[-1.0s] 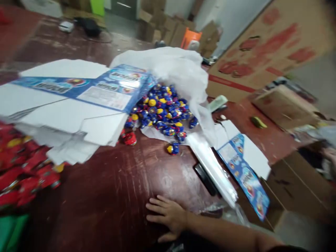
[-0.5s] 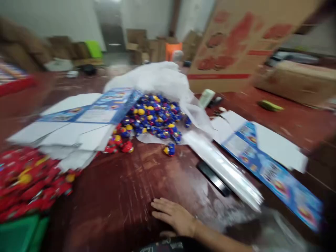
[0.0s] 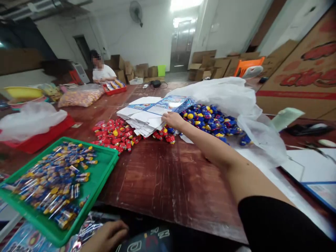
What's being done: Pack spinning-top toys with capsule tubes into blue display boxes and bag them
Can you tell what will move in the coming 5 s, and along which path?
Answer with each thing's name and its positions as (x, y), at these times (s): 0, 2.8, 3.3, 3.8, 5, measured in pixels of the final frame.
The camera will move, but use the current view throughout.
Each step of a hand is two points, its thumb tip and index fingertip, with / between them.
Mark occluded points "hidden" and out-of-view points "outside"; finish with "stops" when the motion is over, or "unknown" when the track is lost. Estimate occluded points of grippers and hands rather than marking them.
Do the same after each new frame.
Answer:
blue cardboard display box: (155, 109) (162, 186) (163, 169) (180, 169) (177, 175)
right hand: (164, 119)/(161, 119) (203, 204)/(200, 202) (209, 196)/(197, 187) (246, 194)/(219, 165) (187, 183)/(194, 172)

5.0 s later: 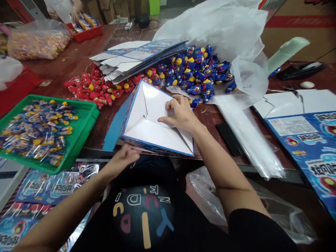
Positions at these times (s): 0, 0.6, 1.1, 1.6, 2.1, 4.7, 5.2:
blue cardboard display box: (156, 122) (157, 112) (158, 99) (153, 109) (152, 110) (46, 76) (46, 76)

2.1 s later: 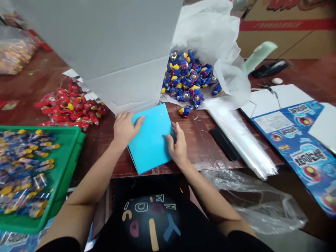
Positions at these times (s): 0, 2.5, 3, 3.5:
blue cardboard display box: (147, 130) (1, 110) stops
blue cardboard display box: hidden hidden (177, 61) (158, 152)
left hand: (144, 116)/(138, 116) outside unknown

